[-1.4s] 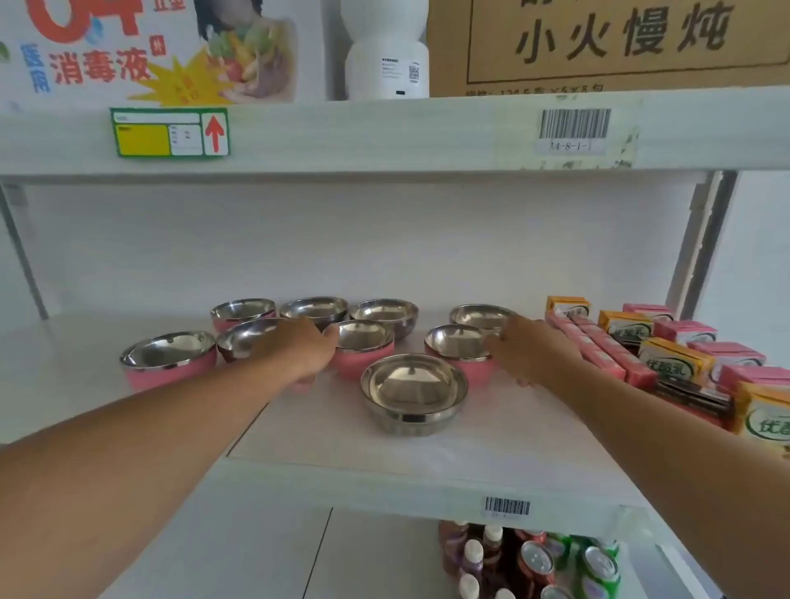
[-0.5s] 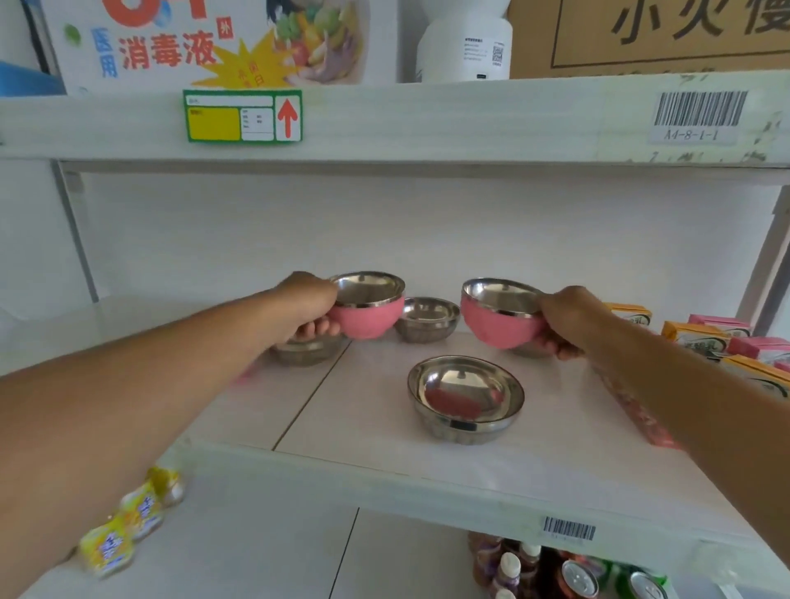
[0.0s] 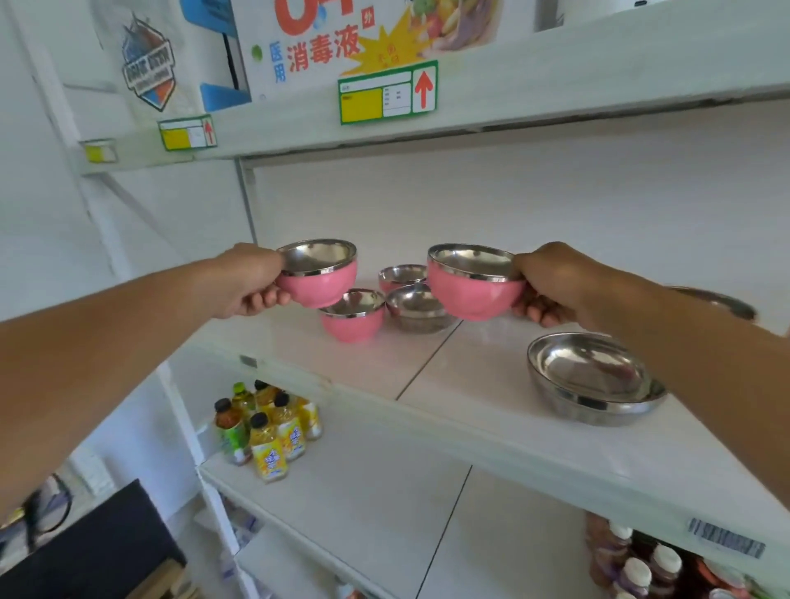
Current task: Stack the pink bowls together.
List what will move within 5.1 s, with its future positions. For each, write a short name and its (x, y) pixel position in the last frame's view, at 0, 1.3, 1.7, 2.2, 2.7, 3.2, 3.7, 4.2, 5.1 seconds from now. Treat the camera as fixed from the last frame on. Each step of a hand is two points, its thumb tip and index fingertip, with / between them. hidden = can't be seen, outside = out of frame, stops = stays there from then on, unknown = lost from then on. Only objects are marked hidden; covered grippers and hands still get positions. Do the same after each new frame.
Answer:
pink bowl with steel rim: (316, 273) (316, 297) (300, 303) stops
pink bowl with steel rim: (475, 280) (347, 261) (306, 274) (302, 284) stops
pink bowl with steel rim: (402, 278) (402, 278) (402, 278) (402, 278) (402, 278) (404, 281) (394, 263) (331, 230) (299, 262)
left hand: (282, 273)/(290, 290) (298, 294)/(287, 305) (244, 275)/(262, 301) (245, 293)/(247, 310) (271, 280)/(262, 295) (264, 282)/(266, 296) (261, 288)/(253, 303) (249, 288)/(244, 304) (231, 318)/(228, 334)
right hand: (516, 277)/(506, 302) (386, 262)/(378, 279) (342, 264)/(338, 286) (397, 271)/(408, 285) (424, 269)/(432, 280) (420, 268)/(431, 273) (422, 260)/(420, 266) (360, 223)/(354, 237) (368, 270)/(374, 292)

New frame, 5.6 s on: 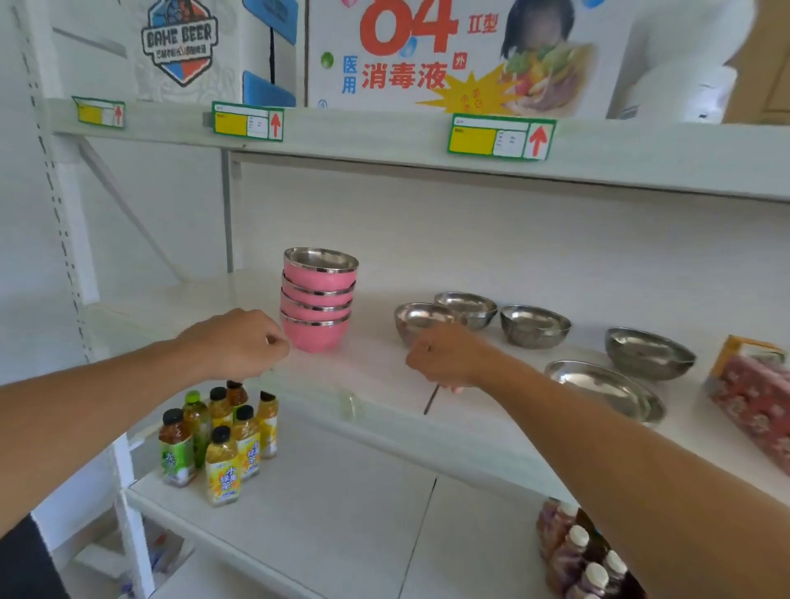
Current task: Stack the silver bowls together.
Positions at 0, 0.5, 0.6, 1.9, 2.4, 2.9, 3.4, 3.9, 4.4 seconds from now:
silver steel bowl: (605, 389) (605, 389) (605, 389) (569, 367) (588, 310) (542, 308) (540, 318) (540, 328) (540, 328)
silver steel bowl: (423, 321) (423, 321) (423, 321) (437, 326) (435, 322) (436, 314) (516, 275) (545, 305) (545, 305)
left hand: (281, 344)/(265, 366) (435, 414)/(408, 435) (446, 415)/(420, 433) (416, 307)/(406, 343) (401, 322)/(405, 337) (396, 314)/(401, 329) (476, 279)/(487, 288) (516, 293)/(509, 307) (489, 300)/(472, 318)
right hand: (420, 355)/(423, 367) (551, 444)/(555, 456) (579, 455)/(583, 469) (610, 365)/(606, 383) (628, 321)/(620, 330) (577, 307)/(571, 319) (578, 324)/(578, 334) (654, 324)/(649, 335) (661, 356)/(663, 375)

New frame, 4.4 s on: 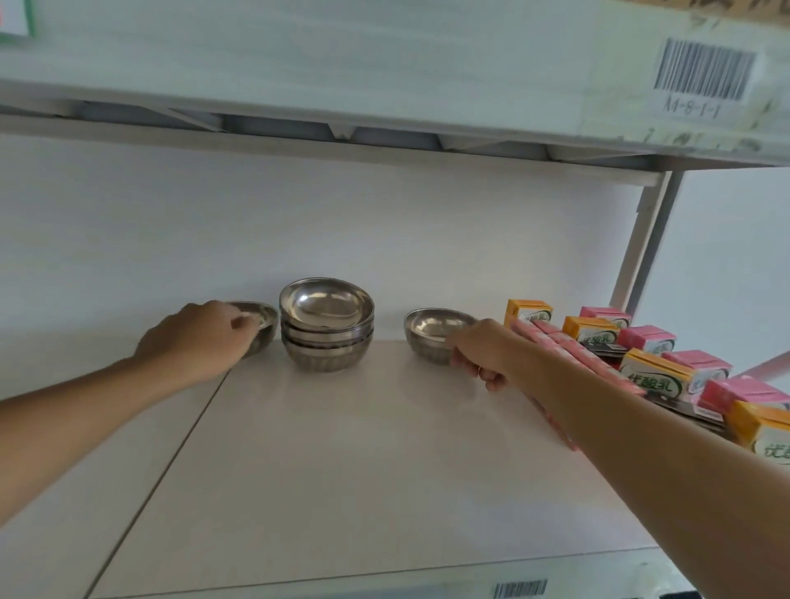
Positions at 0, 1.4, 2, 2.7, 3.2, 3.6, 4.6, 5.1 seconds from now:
silver steel bowl: (253, 327) (253, 327) (253, 327) (253, 327) (253, 327) (231, 330) (191, 387) (170, 409)
silver steel bowl: (438, 335) (441, 345) (369, 436) (339, 438) (300, 436) (275, 435) (327, 427) (393, 442)
left hand: (247, 317)/(229, 346) (226, 387)/(198, 435) (44, 489)/outside (88, 427)/(43, 476) (155, 359)/(115, 399) (187, 313)/(165, 354) (128, 382)/(127, 425) (92, 415)/(107, 457)
right hand: (454, 340)/(458, 362) (470, 344)/(469, 351) (432, 421)/(423, 457) (398, 421)/(392, 453) (364, 430)/(355, 453) (341, 420)/(331, 445) (387, 411)/(382, 435) (463, 445)/(455, 464)

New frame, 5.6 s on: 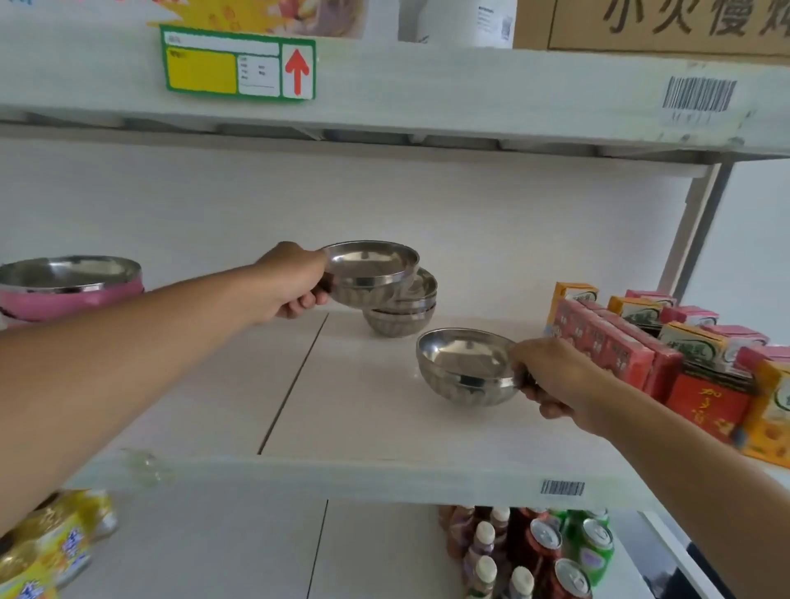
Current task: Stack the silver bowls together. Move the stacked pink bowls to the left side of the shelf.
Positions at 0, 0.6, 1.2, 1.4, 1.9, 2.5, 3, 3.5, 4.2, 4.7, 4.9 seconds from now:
pink bowl with steel rim: (94, 369) (94, 369) (94, 369) (94, 369) (94, 369) (94, 369) (94, 369) (94, 369) (94, 369) (36, 356) outside
pink bowl with steel rim: (93, 347) (93, 347) (93, 347) (93, 347) (93, 347) (93, 347) (93, 347) (93, 347) (93, 347) (29, 328) outside
pink bowl with steel rim: (84, 325) (84, 325) (84, 325) (84, 325) (84, 325) (84, 325) (84, 325) (84, 325) (84, 325) (27, 307) outside
pink bowl with steel rim: (69, 285) (69, 285) (69, 285) (69, 285) (69, 285) (69, 285) (69, 285) (69, 285) (69, 285) (19, 264) outside
silver steel bowl: (367, 273) (396, 278) stops
silver steel bowl: (470, 366) (486, 342) (426, 242) (401, 257) stops
left hand: (325, 263)/(331, 287) (363, 270)/(367, 284) (326, 270)/(321, 301) (317, 283)/(309, 316) (316, 292)/(301, 321) (352, 334)/(336, 351) (312, 389)/(285, 414) (77, 427)/(44, 465) (65, 399)/(42, 366) (5, 372)/outside outside
right hand: (520, 371)/(519, 380) (531, 337)/(531, 344) (466, 244)/(457, 248) (441, 257)/(435, 261) (451, 259)/(450, 280) (450, 359)/(458, 367) (440, 380)/(446, 386) (301, 396)/(310, 377) (115, 389)/(165, 330) (39, 366)/(69, 329) outside

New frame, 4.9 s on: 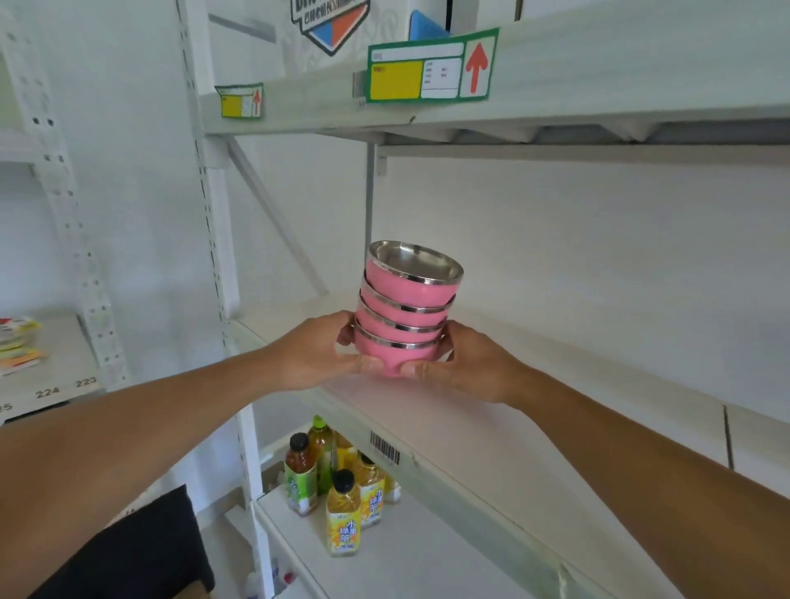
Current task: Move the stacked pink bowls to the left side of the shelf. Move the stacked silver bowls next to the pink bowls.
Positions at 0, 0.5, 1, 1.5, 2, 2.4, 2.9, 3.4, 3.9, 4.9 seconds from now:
pink bowl with steel rim: (396, 353) (379, 338) (380, 335) (393, 301) (394, 294) stops
pink bowl with steel rim: (400, 329) (377, 317) (382, 313) (393, 282) (396, 275) stops
pink bowl with steel rim: (405, 310) (378, 300) (384, 296) (395, 268) (398, 262) stops
pink bowl with steel rim: (412, 274) (382, 267) (388, 265) (398, 245) stops
left hand: (382, 361)/(373, 327) (360, 341)/(361, 319) (352, 324)/(340, 325) (368, 296)/(357, 299) (363, 301)/(358, 302) (371, 329)/(372, 321) (440, 428)/(429, 402) (757, 554)/(693, 497) outside outside
right hand: (402, 369)/(414, 336) (372, 344)/(397, 320) (400, 325)/(422, 335) (403, 295)/(419, 304) (418, 316)/(427, 316) (440, 352)/(448, 342) (566, 466)/(567, 435) outside outside outside

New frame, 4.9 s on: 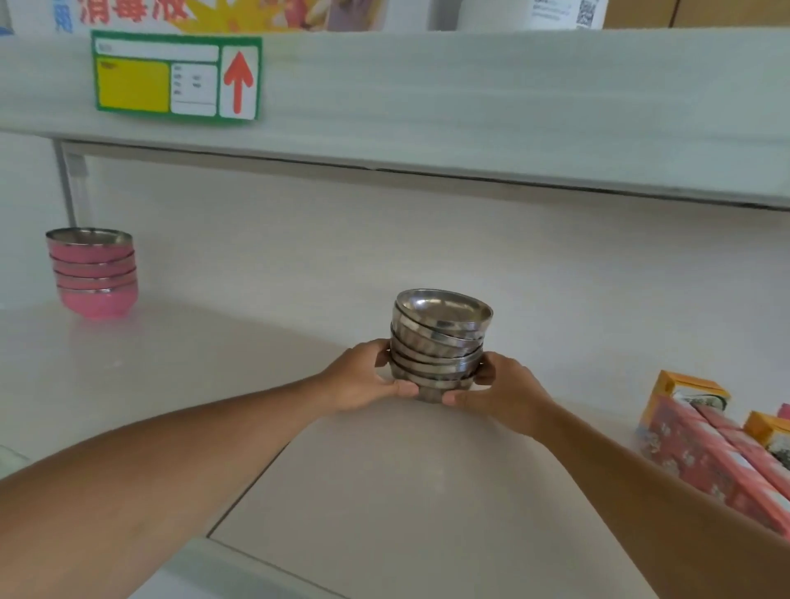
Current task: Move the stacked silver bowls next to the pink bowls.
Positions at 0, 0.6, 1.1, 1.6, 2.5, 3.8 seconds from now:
silver steel bowl: (434, 366) (280, 392) (92, 474) outside (86, 369) (173, 322)
silver steel bowl: (436, 353) (281, 375) (94, 448) outside (88, 352) (175, 311)
silver steel bowl: (433, 383) (280, 418) (92, 510) outside (82, 390) (168, 337)
silver steel bowl: (437, 337) (280, 352) (93, 414) outside (90, 332) (177, 296)
silver steel bowl: (442, 312) (285, 317) (100, 359) outside (100, 299) (185, 273)
left hand: (416, 389)/(405, 351) (259, 434)/(251, 390) outside/(11, 479) outside (15, 397)/(33, 356) (118, 334)/(134, 307)
right hand: (443, 401)/(463, 367) (308, 437)/(319, 389) (62, 574)/(143, 455) outside (42, 403)/(125, 353) (148, 335)/(201, 317)

